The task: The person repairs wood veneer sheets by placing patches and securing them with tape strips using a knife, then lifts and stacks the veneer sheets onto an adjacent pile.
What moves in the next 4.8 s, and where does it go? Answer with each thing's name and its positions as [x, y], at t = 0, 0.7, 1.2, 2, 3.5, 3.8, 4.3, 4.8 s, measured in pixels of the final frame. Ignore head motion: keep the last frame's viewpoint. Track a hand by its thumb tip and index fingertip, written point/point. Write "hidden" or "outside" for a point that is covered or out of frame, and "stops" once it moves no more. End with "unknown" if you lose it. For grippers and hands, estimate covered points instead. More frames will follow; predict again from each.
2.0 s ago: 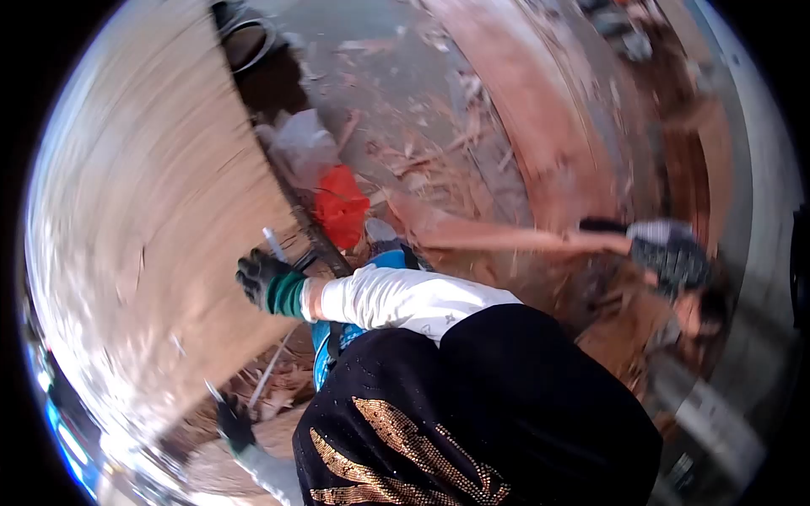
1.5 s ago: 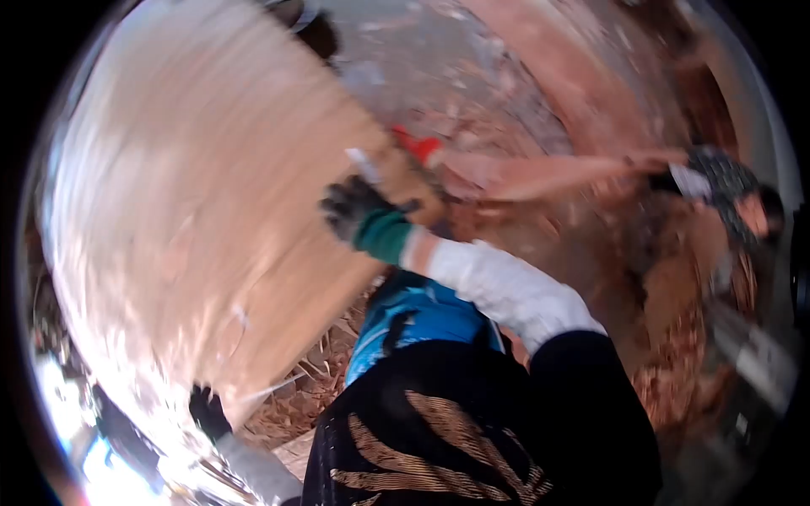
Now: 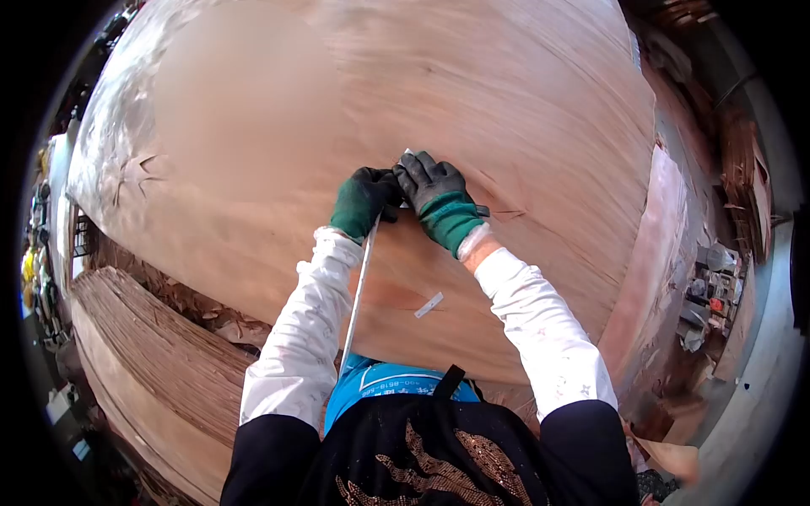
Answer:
long white tape strip: [361, 285] [373, 297] [499, 232] [441, 231] [372, 315] [333, 307] [278, 239] [270, 252]
black-handled knife: [476, 210] [590, 275] [563, 256] [504, 219] hidden hidden hidden hidden
left hand: [397, 176]/[395, 181] [413, 226]/[414, 219] [517, 222]/[509, 202] [481, 186]/[477, 187] [394, 248]/[395, 244] [340, 236]/[337, 230] [264, 174]/[263, 161] [255, 186]/[253, 163]
right hand: [412, 191]/[402, 168] [545, 240]/[550, 222] [555, 248]/[551, 229] [508, 211]/[508, 189] [579, 257]/[575, 256] [551, 315]/[544, 311] [523, 281]/[525, 281] [510, 287]/[507, 295]

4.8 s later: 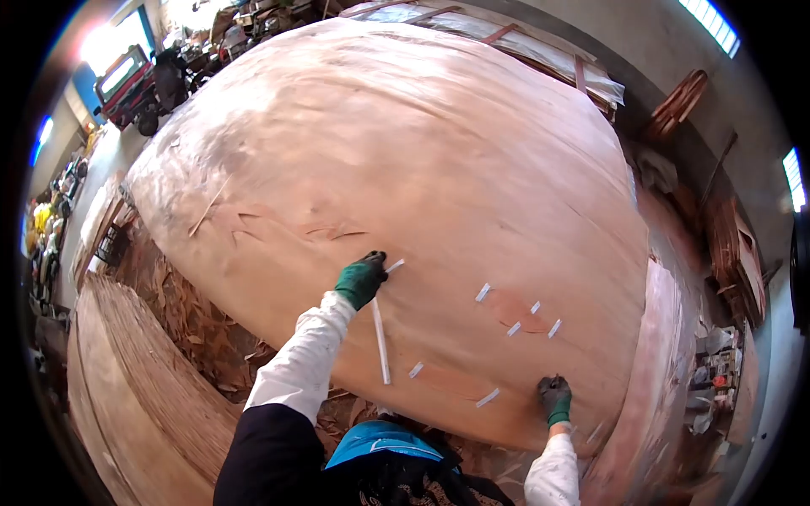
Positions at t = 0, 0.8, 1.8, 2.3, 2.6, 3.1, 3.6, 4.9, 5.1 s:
long white tape strip: [380, 331] [492, 346] [608, 364] [609, 370] [594, 338] [582, 335] [539, 303] [240, 504] [187, 471]
black-handled knife: hidden hidden hidden hidden [646, 353] [617, 314] [607, 298] hidden hidden
left hand: [380, 276]/[381, 259] [507, 332]/[504, 324] [631, 332]/[623, 334] [629, 335]/[624, 331] [608, 308]/[606, 309] [595, 297]/[591, 297] [550, 260]/[542, 261] [217, 498]/[217, 492] [181, 473]/[183, 469]
right hand: [548, 378]/[546, 385] [577, 408]/[575, 401] [632, 337]/[638, 320] [630, 340]/[631, 327] [626, 342]/[625, 330] [593, 301]/[591, 290] [582, 282]/[580, 275] [543, 286]/[543, 275] [521, 303]/[521, 294]

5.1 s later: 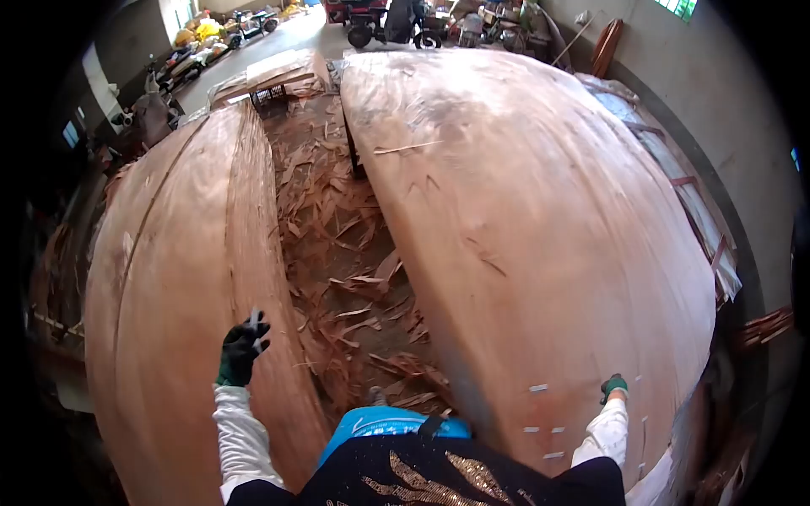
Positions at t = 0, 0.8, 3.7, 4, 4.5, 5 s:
long white tape strip: [257, 331] [202, 193] hidden [340, 35] [392, 39] [399, 58]
black-handled knife: hidden hidden hidden hidden [256, 75] [302, 38]
left hand: [248, 329]/[253, 327] [189, 166]/[191, 163] [338, 34]/[342, 35] [347, 29]/[350, 34] [397, 40]/[396, 44] [409, 58]/[412, 62]
right hand: [603, 393]/[605, 388] [402, 131]/[405, 129] [193, 149]/[191, 153] [197, 144]/[195, 147] [260, 77]/[262, 78] [308, 37]/[308, 39]

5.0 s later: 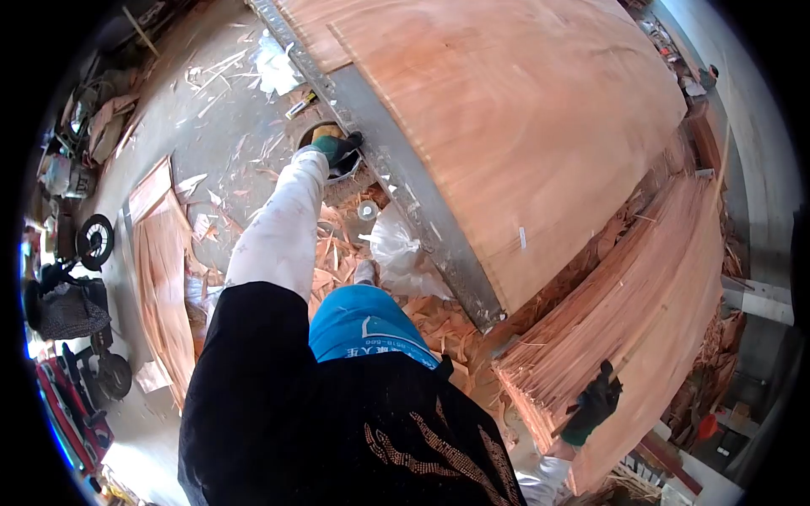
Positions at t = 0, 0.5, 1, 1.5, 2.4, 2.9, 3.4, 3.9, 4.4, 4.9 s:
black-handled knife: [573, 407] hidden hidden hidden hidden [472, 269] [603, 477] outside outside outside
large patched veneer sheet: [551, 114] [551, 114] [551, 114] [548, 45] [569, 58] [608, 113] [685, 355] [677, 430] [669, 452] [645, 452]
long bamboo stick: [690, 266] [454, 127] [240, 39] outside [469, 264] [540, 381] [596, 492] outside outside hidden
left hand: [359, 139]/[355, 138] [288, 82]/[269, 82] [360, 29]/[351, 11] outside [352, 11]/outside [388, 109]/[392, 99] [546, 329]/[559, 319] [591, 411]/[606, 407] [612, 438]/[622, 432] [587, 438]/[583, 434]
right hand: [593, 382]/[608, 365] [438, 336]/[448, 325] [316, 227]/[326, 210] [321, 224]/[334, 216] [419, 309]/[423, 313] [522, 226]/[521, 220] [646, 461]/[648, 442] outside/[632, 504] outside/[622, 505] [605, 495]/[603, 497]

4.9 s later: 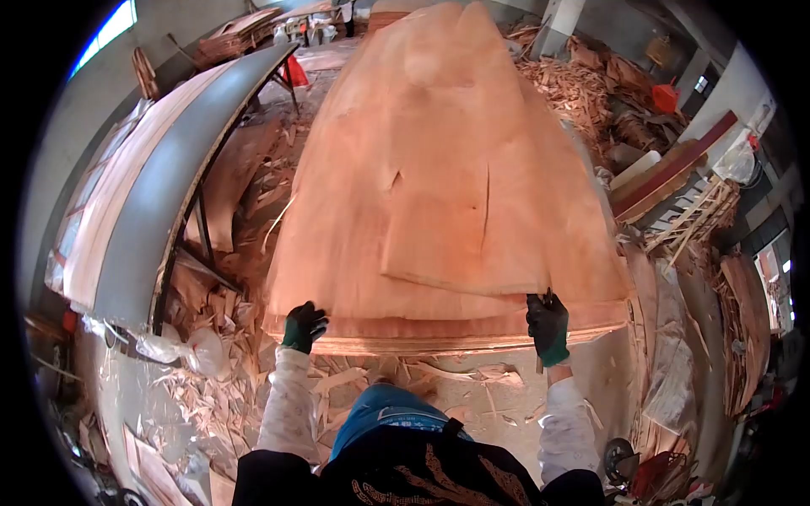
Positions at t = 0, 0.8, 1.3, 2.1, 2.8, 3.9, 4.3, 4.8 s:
black-handled knife: [540, 357] [553, 353] hidden hidden hidden [533, 311] hidden hidden
large patched veneer sheet: [430, 183] [418, 202] [416, 194] [424, 181] [408, 197] [433, 220] [450, 210] [442, 188]
left hand: [309, 301]/[315, 302] [293, 333]/[303, 330] [286, 310]/[284, 304] [269, 309]/[266, 302] [288, 302]/[284, 305] [276, 292]/[280, 304] [275, 288]/[283, 298] [322, 302]/[319, 286]
right hand: [531, 296]/[534, 301] [549, 336]/[551, 336] [545, 310]/[552, 289] [535, 328]/[543, 310] [535, 305]/[542, 289] [534, 299]/[540, 290] [530, 298]/[538, 292] [510, 342]/[509, 345]

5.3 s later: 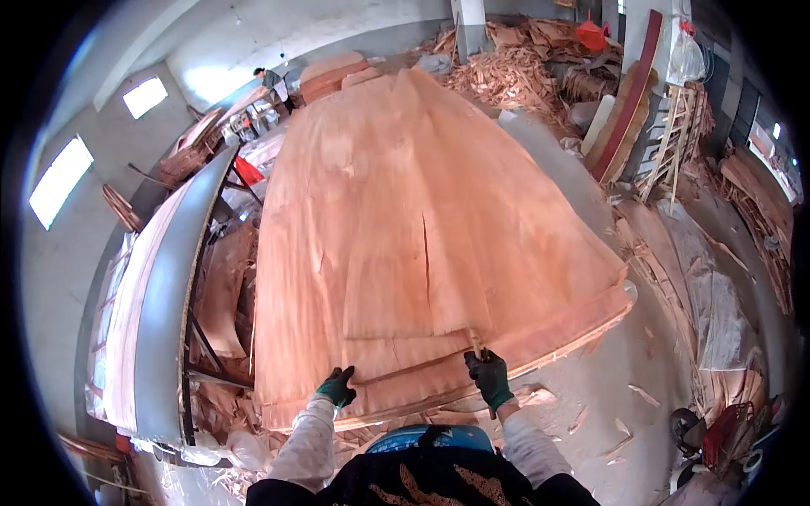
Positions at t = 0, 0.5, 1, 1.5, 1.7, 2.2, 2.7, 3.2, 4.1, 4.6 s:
black-handled knife: hidden hidden hidden [348, 371] [317, 365] hidden hidden hidden hidden hidden
large patched veneer sheet: [380, 221] [415, 231] [401, 242] [355, 265] stops
long bamboo stick: [475, 342] [566, 341] [579, 289] [318, 265] [292, 264] [298, 254] [323, 262] [337, 248] [470, 191] [470, 191]
left hand: [353, 394]/[350, 368] [354, 391]/[350, 367] [357, 391]/[351, 368] [321, 380]/[321, 363] [247, 349]/[235, 336] [243, 351]/[247, 351] [256, 344]/[258, 343] [244, 381]/[245, 388] [191, 234]/[191, 233] [202, 223]/[194, 222]
right hand: [471, 357]/[475, 366] [565, 360]/[567, 362] [592, 352]/[592, 349] [338, 332]/[336, 330] [314, 350]/[318, 346] [321, 350]/[324, 350] [334, 349]/[339, 355] [339, 351]/[351, 357] [268, 308]/[266, 321] [266, 181]/[269, 185]

